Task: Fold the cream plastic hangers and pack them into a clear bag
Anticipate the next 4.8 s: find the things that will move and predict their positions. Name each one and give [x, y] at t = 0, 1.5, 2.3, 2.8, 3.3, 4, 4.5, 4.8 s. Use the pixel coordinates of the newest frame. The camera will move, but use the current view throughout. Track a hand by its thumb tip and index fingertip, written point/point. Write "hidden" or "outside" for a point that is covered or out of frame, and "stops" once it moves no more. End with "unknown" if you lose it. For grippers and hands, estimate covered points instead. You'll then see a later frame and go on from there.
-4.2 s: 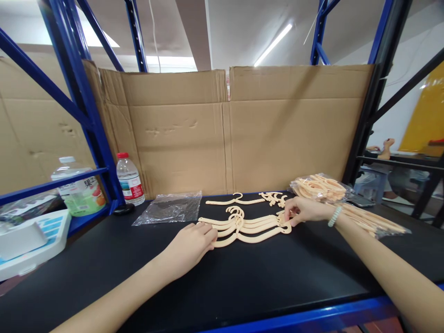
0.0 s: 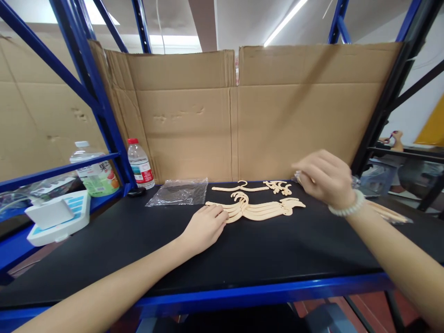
cream plastic hanger: [240, 189] [240, 189] [240, 189] [240, 189] [241, 187] [240, 177] [242, 195] [242, 196]
cream hanger end piece: hidden hidden hidden hidden [286, 186] [290, 179] [294, 174] [296, 184]
left hand: [223, 220]/[224, 224] [221, 219]/[225, 220] [221, 218]/[224, 220] [223, 197]/[225, 190] [229, 193]/[229, 187] [221, 185]/[223, 185] [222, 209]/[229, 205] [223, 209]/[230, 206]
right hand: [297, 172]/[289, 172] [287, 186]/[282, 187] [287, 185]/[283, 185] [285, 187]/[281, 187] [286, 183]/[283, 184] [286, 174]/[286, 180] [282, 184]/[283, 186] [285, 190]/[289, 190]

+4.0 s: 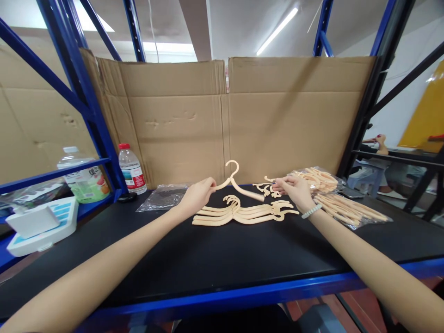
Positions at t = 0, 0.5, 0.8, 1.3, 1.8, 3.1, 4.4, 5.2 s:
cream plastic hanger: [231, 181] [232, 199] [231, 200] [232, 204] [231, 205] [233, 209] [236, 208] [233, 198]
cream hanger end piece: [279, 182] [283, 178] [284, 187] [276, 193] [273, 193] [282, 208] [279, 204] hidden
left hand: [213, 189]/[215, 189] [213, 213]/[220, 209] [214, 213]/[221, 210] [213, 213]/[220, 212] [214, 214]/[221, 213] [211, 222]/[210, 225] [227, 235]/[225, 216] [225, 216]/[222, 203]
right hand: [275, 178]/[276, 183] [271, 188]/[272, 190] [274, 193]/[278, 193] [270, 201]/[272, 204] [266, 205]/[272, 203] [281, 204]/[278, 203] [248, 221]/[245, 203] [247, 209]/[245, 198]

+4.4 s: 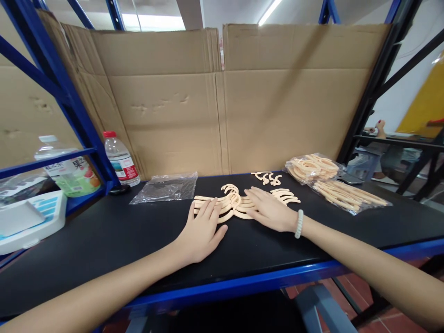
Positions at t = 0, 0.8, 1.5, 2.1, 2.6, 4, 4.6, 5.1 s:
cream plastic hanger: [234, 198] [230, 187] stops
stack of cream plastic hangers: [234, 207] [232, 196] [229, 192] stops
left hand: [225, 225]/[223, 206] [222, 206]/[219, 193] [222, 206]/[220, 192] [222, 206]/[221, 194] [222, 207]/[221, 195] [235, 232]/[246, 223] stops
right hand: [247, 210]/[243, 193] [245, 199]/[242, 187] [278, 173]/[266, 168] [254, 181]/[251, 178] [256, 174]/[255, 170] [244, 188]/[241, 192] [241, 210]/[235, 212] [241, 210]/[235, 213]

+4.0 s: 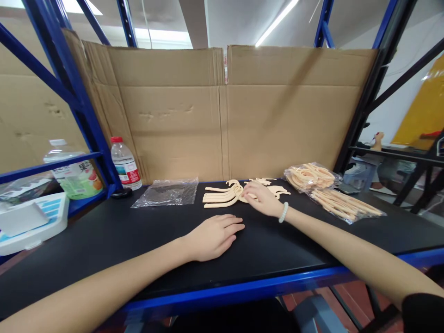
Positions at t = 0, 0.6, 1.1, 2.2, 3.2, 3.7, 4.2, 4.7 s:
cream hanger end piece: hidden hidden hidden [254, 182] [252, 179] [226, 211] [204, 196] [194, 202]
left hand: [235, 238]/[246, 230] [234, 240]/[246, 229] [234, 240]/[246, 229] [234, 239]/[245, 230] [233, 221]/[237, 216] [233, 220]/[229, 218] [217, 204]/[212, 203] [211, 210]/[207, 208]
right hand: [245, 195]/[242, 199] [241, 216]/[235, 218] [242, 217]/[236, 219] [255, 182]/[254, 179] [253, 175]/[254, 177] [234, 199]/[231, 198] [241, 202]/[248, 204] [248, 201]/[247, 192]

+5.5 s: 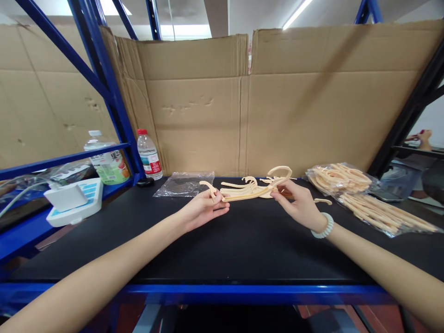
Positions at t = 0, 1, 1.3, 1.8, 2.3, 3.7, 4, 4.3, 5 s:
cream plastic hanger: [272, 188] [268, 196] [267, 197] [268, 196] [268, 190] [256, 211] [254, 209] stops
cream hanger end piece: [319, 201] [322, 202] [323, 204] [322, 209] [323, 218] [313, 213] [311, 210] [305, 204] [302, 205]
cream hanger end piece: [212, 191] [211, 193] [210, 193] [208, 193] [206, 195] [200, 220] [201, 216] [206, 200] [209, 202]
left hand: [226, 196]/[219, 196] [225, 204]/[217, 201] [224, 207]/[216, 202] [225, 206]/[216, 201] [226, 204]/[218, 201] [251, 251]/[258, 238] [251, 249]/[258, 236] [248, 243]/[255, 231] [196, 203]/[214, 195]
right hand: [272, 193]/[272, 192] [270, 201]/[266, 202] [269, 202]/[265, 202] [269, 202]/[269, 201] [268, 194]/[270, 189] [259, 211]/[258, 213] [257, 209]/[256, 210] [255, 208]/[254, 208] [299, 206]/[291, 203]

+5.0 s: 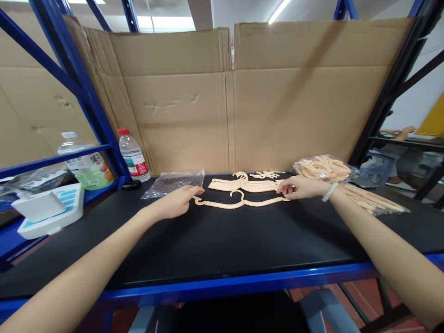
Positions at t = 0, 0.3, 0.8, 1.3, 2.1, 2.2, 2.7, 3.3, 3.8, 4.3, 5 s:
cream hanger end piece: [288, 198] [290, 200] [291, 200] [292, 202] [299, 206] stops
cream hanger end piece: [198, 201] [196, 203] [194, 205] [190, 211] stops
left hand: [185, 203]/[203, 194] [190, 201]/[200, 199] [185, 203]/[190, 206] [174, 202]/[183, 211] [176, 201]/[184, 209] [176, 201]/[184, 209] [175, 200]/[183, 208] [222, 231]/[229, 243] [229, 237]/[238, 243] stops
right hand: [286, 199]/[279, 196] [296, 197]/[290, 197] [298, 201]/[298, 199] [300, 202]/[300, 200] [307, 206]/[309, 204] [307, 206]/[310, 204] [305, 208]/[310, 203] [281, 181]/[282, 182] [259, 177]/[259, 174] [261, 176]/[261, 172] [258, 174]/[258, 170]

